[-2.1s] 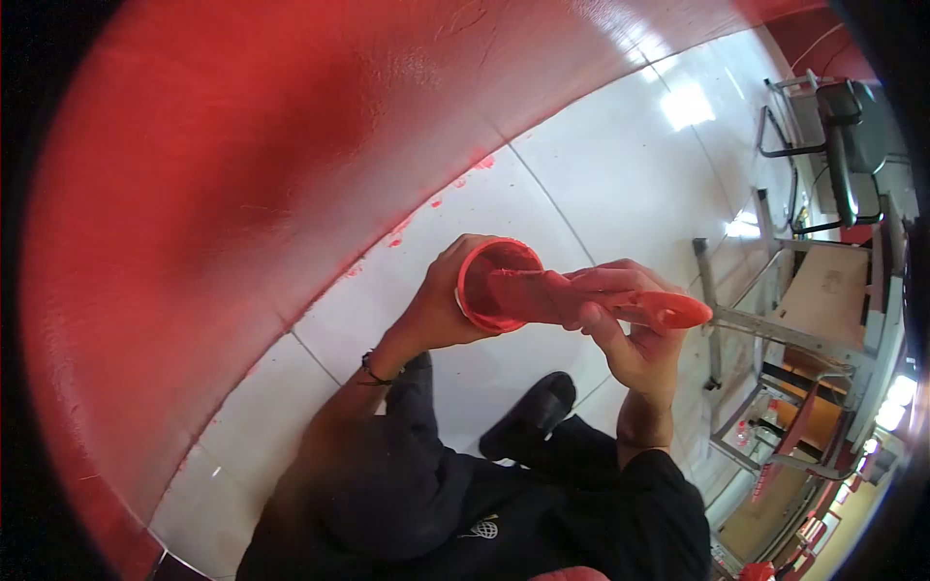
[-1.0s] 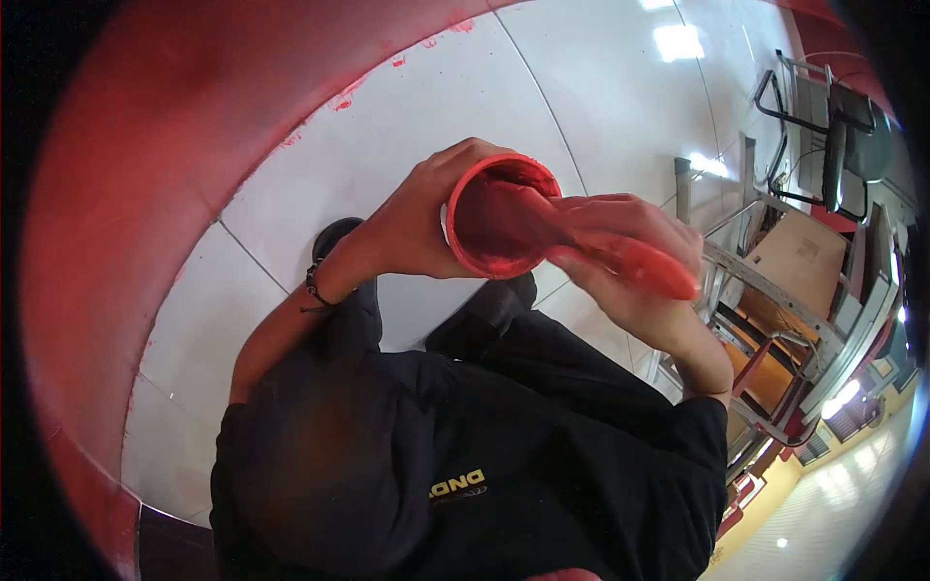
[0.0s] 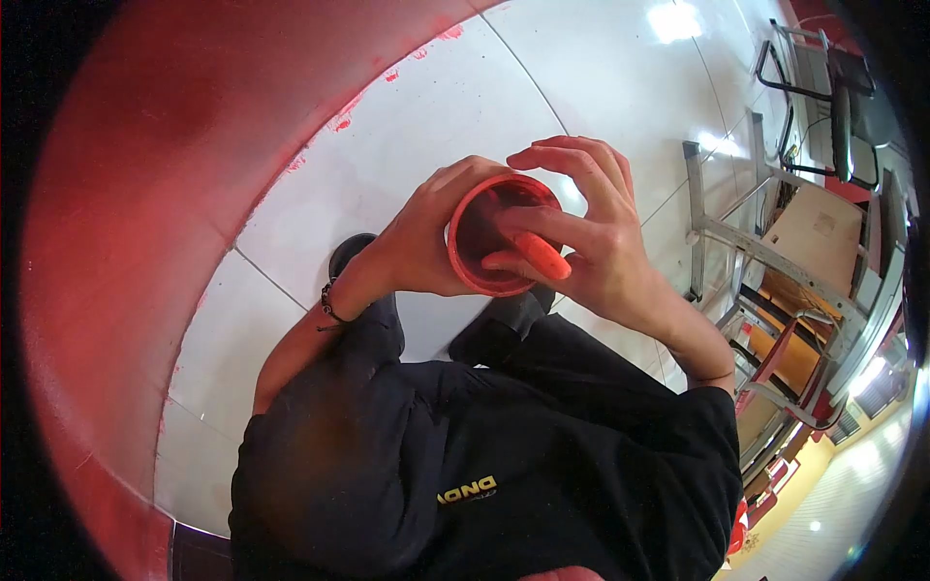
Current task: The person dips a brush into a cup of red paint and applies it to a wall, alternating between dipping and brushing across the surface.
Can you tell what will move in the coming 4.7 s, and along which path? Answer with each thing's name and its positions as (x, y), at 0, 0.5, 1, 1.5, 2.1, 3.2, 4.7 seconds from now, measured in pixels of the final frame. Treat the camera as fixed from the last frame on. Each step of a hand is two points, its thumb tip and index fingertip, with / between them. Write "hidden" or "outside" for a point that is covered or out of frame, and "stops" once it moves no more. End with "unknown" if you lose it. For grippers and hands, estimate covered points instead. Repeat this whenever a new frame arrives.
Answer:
plastic cup of red paint: (501, 235) (500, 234) (493, 229) (486, 219) (485, 214) (483, 198) (487, 174)
paintbrush with orange handle: (526, 244) (519, 240) (524, 222) (530, 196) (510, 232) (563, 227) (597, 154)
left hand: (515, 282)/(524, 185) (515, 274)/(524, 185) (512, 270)/(519, 180) (508, 268)/(514, 173) (508, 256)/(511, 167) (506, 241)/(499, 145) (507, 194)/(484, 117)
right hand: (519, 250)/(519, 223) (510, 256)/(509, 215) (511, 233)/(515, 205) (556, 240)/(553, 184) (501, 242)/(493, 211) (569, 238)/(554, 208) (547, 140)/(599, 152)

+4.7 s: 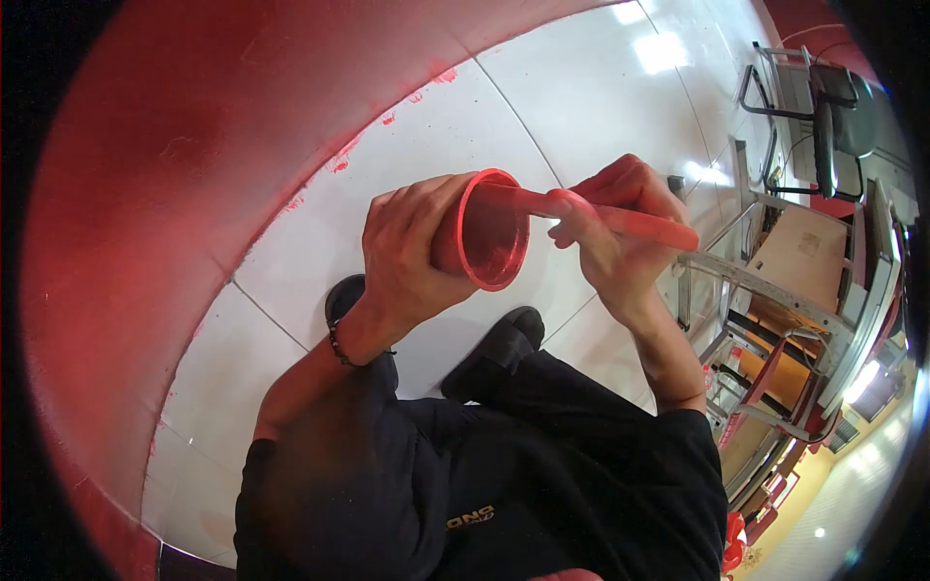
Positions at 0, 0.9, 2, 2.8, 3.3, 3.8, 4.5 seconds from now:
plastic cup of red paint: (481, 229) (444, 230) (738, 573) (811, 445) (870, 389) (862, 470) (842, 526)
paintbrush with orange handle: (581, 214) (675, 209) (510, 101) (517, 95) (522, 102) (524, 107) (522, 80)
left hand: (499, 246)/(479, 178) (460, 257)/(450, 198) unknown
right hand: (536, 204)/(583, 210) (693, 233)/(691, 227) (537, 99)/(517, 92) (535, 107)/(520, 93) (545, 110)/(528, 98) (541, 110)/(529, 101) (533, 79)/(525, 72)

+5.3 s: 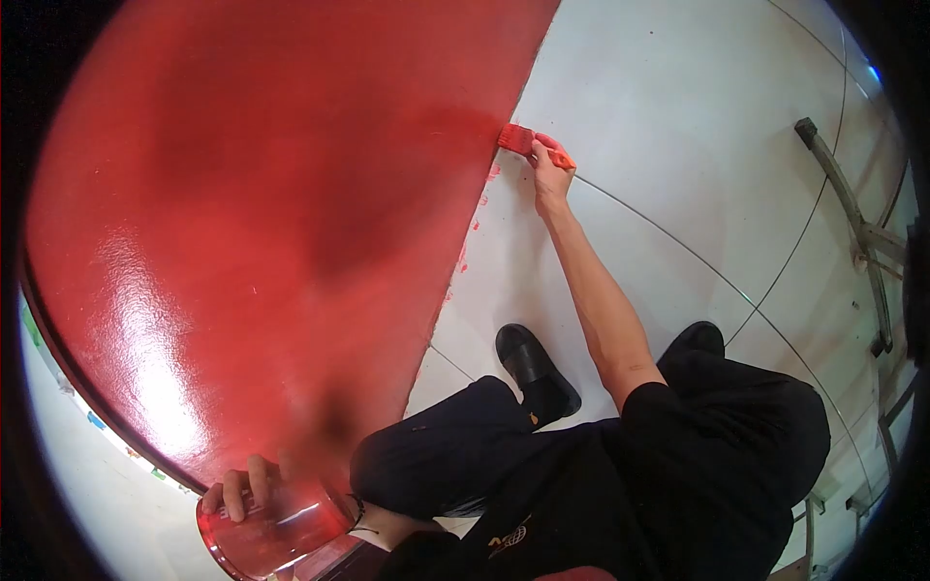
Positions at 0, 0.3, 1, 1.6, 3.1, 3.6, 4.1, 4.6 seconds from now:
plastic cup of red paint: (272, 527) (276, 532) (285, 543) (268, 505) (321, 466) (255, 425) (241, 425) (253, 445)
paintbrush with orange handle: (535, 147) (528, 153) (435, 123) (483, 139) hidden (412, 60) hidden (420, 111)
right hand: (537, 141)/(535, 136) (528, 147)/(529, 143) (424, 116)/(418, 107) (488, 135)/(481, 129) unknown

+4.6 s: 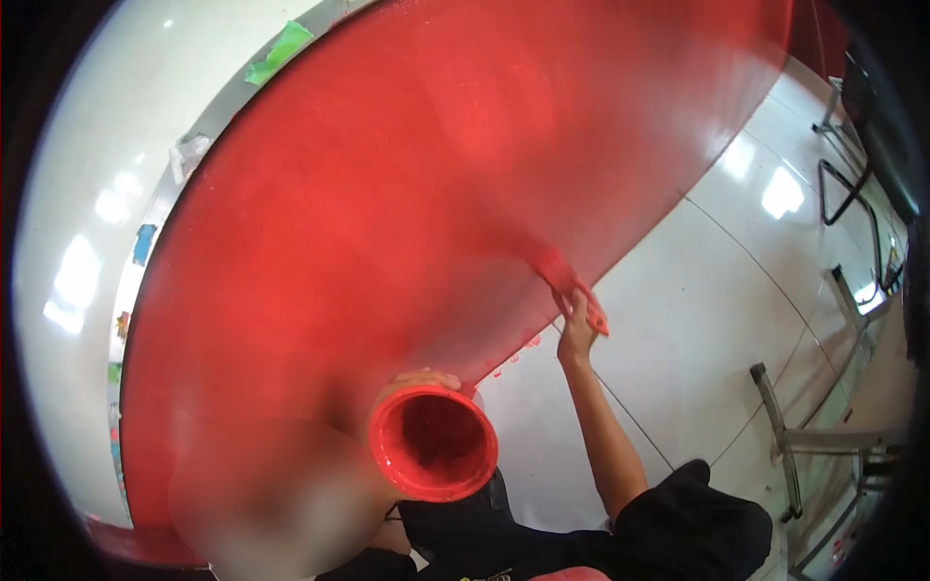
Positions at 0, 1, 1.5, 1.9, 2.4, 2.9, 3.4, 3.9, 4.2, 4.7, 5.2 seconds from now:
plastic cup of red paint: (433, 442) (441, 472) (434, 403) (477, 386) (532, 367) (466, 407) (527, 425) (488, 422) (461, 439) (483, 439) (595, 459)
paintbrush with orange handle: (568, 285) (495, 110) (570, 322) (610, 231) (594, 300) (576, 318) (578, 288) (562, 335) (544, 327) (528, 297) (548, 314)
left hand: (456, 461)/(423, 354) (496, 503)/(385, 427) (454, 446)/(385, 379) (503, 428)/(419, 350) (569, 413)/(473, 314) (457, 402)/(424, 342) (519, 477)/(511, 382) (519, 485)/(402, 364) (474, 515)/(395, 381) (487, 524)/(455, 372) (611, 491)/(608, 405)
right hand: (580, 291)/(572, 280) (474, 89)/(466, 60) (568, 321)/(564, 314) (605, 216)/(593, 205) (593, 299)/(589, 291) (575, 316)/(572, 311) (579, 291)/(572, 281) (561, 333)/(558, 326) (546, 329)/(541, 322) (520, 299)/(509, 288) (548, 308)/(541, 304)

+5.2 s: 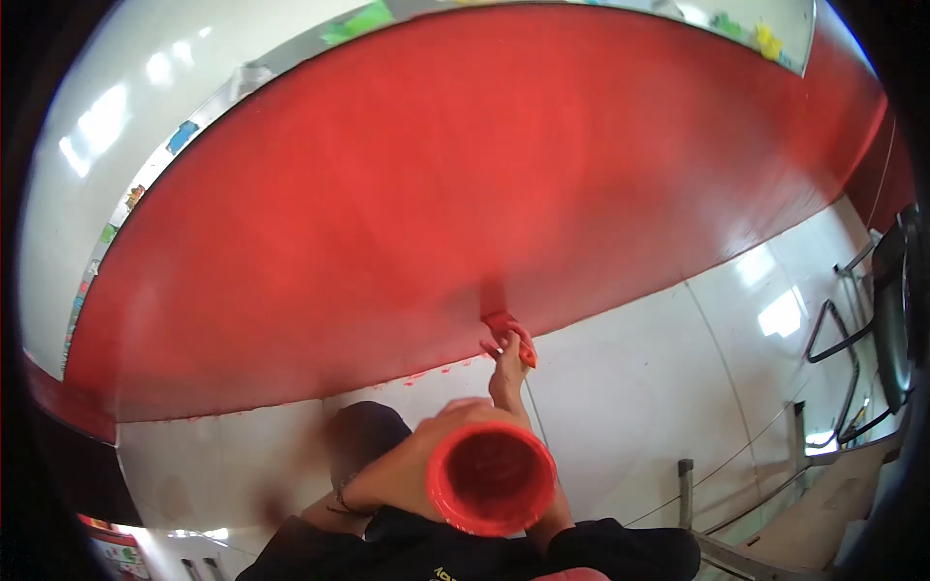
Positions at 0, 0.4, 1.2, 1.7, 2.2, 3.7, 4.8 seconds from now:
plastic cup of red paint: (491, 474) (410, 498) (371, 479) (353, 509) (315, 508) (399, 411) (425, 437)
paintbrush with orange handle: (511, 334) (446, 187) (408, 202) (423, 237) (349, 245) (653, 100) (523, 127)
left hand: (496, 507)/(520, 432) (397, 521)/(456, 484) (364, 499)/(405, 452) (357, 531)/(382, 491) (318, 531)/(350, 499) (426, 478)/(418, 368) (466, 492)/(432, 388)
right hand: (513, 330)/(509, 323) (463, 164)/(453, 161) (426, 178)/(418, 174) (436, 248)/(427, 247) (338, 209)/(346, 201) (658, 85)/(661, 70) (508, 103)/(506, 84)

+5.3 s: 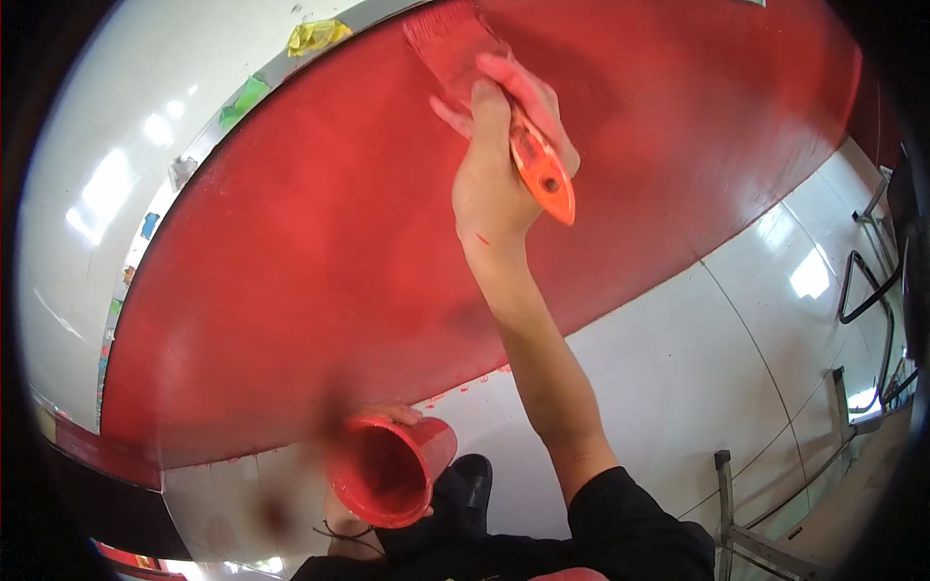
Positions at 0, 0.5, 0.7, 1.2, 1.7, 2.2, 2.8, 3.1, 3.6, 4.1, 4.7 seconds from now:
plastic cup of red paint: (389, 468) (401, 487) (402, 472) (407, 478) (415, 462) (412, 424) (421, 440) (402, 419) (419, 449) (406, 457) (397, 443)
paintbrush with orange handle: (498, 105) (549, 140) (559, 181) (557, 278) (587, 329) (552, 281) (592, 302) (582, 301) (572, 351) (538, 358) (524, 360)
left hand: (440, 516)/(388, 420) (419, 520)/(405, 448) (414, 499)/(406, 428) (457, 519)/(409, 425) (418, 508)/(357, 385) (408, 507)/(386, 349) (434, 528)/(402, 384) (414, 495)/(344, 345) (404, 553)/(379, 377) (376, 562)/(370, 394) (405, 514)/(334, 367)
right hand: (492, 86)/(488, 61) (539, 106)/(535, 86) (562, 170)/(552, 154) (545, 257)/(541, 242) (589, 323)/(586, 317) (547, 287)/(549, 270) (587, 293)/(582, 283) (573, 302)/(572, 293) (573, 347)/(570, 343) (536, 354)/(530, 348) (515, 360)/(514, 354)

